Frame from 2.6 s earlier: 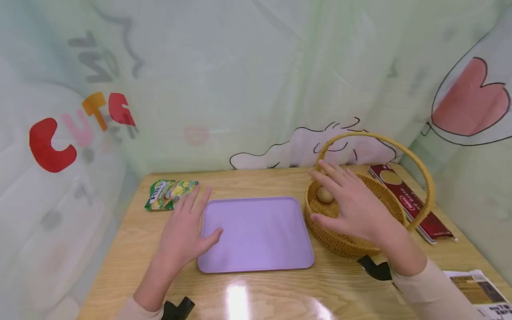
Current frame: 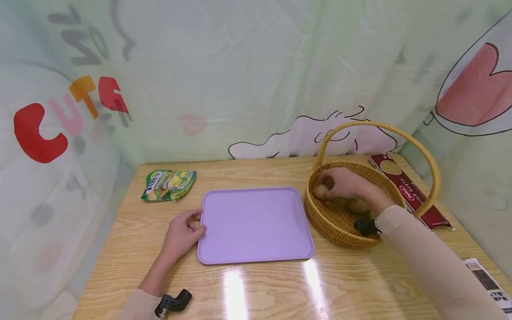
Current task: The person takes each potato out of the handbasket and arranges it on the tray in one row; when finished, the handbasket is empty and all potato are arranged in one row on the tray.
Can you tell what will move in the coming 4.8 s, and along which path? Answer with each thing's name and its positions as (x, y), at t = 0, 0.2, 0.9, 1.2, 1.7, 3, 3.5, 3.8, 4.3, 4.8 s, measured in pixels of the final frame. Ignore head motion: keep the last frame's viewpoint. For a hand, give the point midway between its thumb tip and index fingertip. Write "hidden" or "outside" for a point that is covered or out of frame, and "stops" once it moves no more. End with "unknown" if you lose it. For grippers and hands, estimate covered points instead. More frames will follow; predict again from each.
small round potato: (321, 191) (321, 193) (327, 188) (329, 185) (322, 183) (272, 187) (256, 189) (245, 192) (226, 196) (217, 201)
right hand: (332, 190) (332, 193) (339, 188) (341, 187) (334, 184) (283, 189) (267, 191) (255, 193) (237, 197) (226, 200)

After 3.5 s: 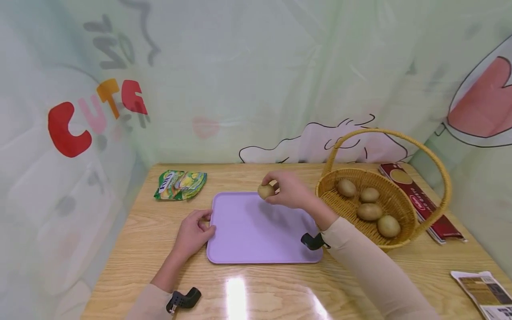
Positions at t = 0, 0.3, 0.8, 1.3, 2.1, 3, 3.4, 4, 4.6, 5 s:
small round potato: (266, 191) (255, 194) (236, 197) (227, 202) stops
right hand: (277, 193) (265, 195) (246, 198) (236, 202) (243, 202) (266, 197) (289, 186) (327, 174) (353, 169) (353, 170)

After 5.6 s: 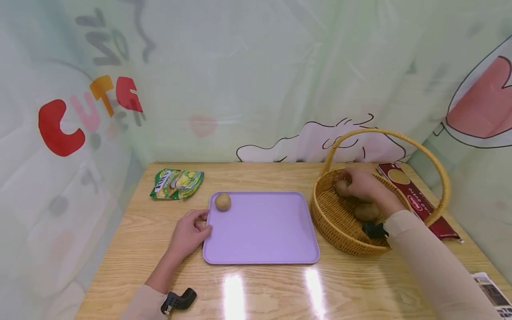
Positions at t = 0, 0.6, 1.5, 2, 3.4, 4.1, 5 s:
oval potato: (342, 188) (340, 191) (328, 183) (306, 184) (261, 192) (245, 196) (240, 197)
right hand: (350, 184) (349, 189) (338, 182) (315, 185) (271, 194) (255, 196) (249, 197)

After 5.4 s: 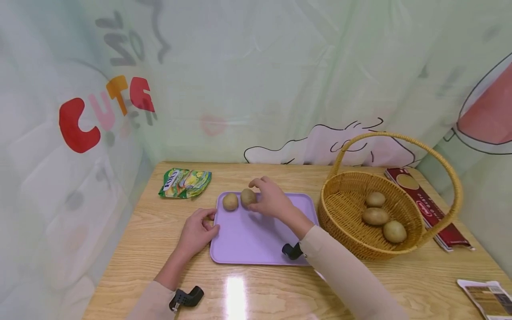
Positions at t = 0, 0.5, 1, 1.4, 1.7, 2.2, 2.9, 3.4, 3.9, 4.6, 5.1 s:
small oval potato: (375, 199) (375, 199) (375, 199) (375, 199) (375, 199) (375, 199) (366, 197) (357, 197) (352, 189) (329, 185) (309, 187)
right hand: (261, 197) (279, 190) (309, 181) (339, 176) (351, 176) (364, 182) (371, 196) (364, 196) (360, 188) (340, 185) (320, 189)

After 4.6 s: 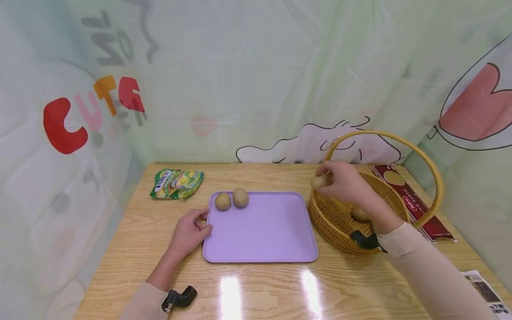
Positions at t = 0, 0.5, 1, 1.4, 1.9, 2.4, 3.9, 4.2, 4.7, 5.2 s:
small oval potato: (319, 182) (299, 185) (283, 190) (270, 194) (259, 199) (257, 197) stops
right hand: (329, 183) (311, 187) (294, 190) (282, 194) (270, 198) (268, 198) (343, 178) (354, 183) (362, 198) (366, 209)

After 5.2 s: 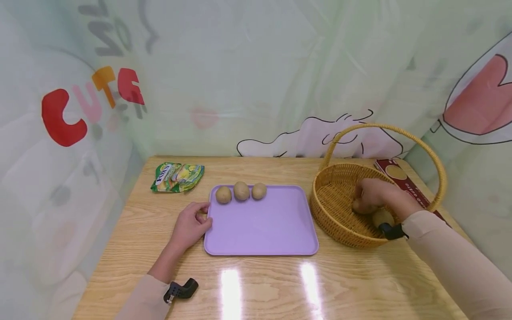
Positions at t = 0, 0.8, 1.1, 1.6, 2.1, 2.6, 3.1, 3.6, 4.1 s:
large oblong potato: (362, 205) (358, 204) (355, 200) (341, 188) (314, 180) (284, 186) (273, 192) stops
right hand: (368, 204) (360, 202) (358, 197) (347, 184) (322, 175) (292, 181) (281, 186) (279, 187) (287, 188)

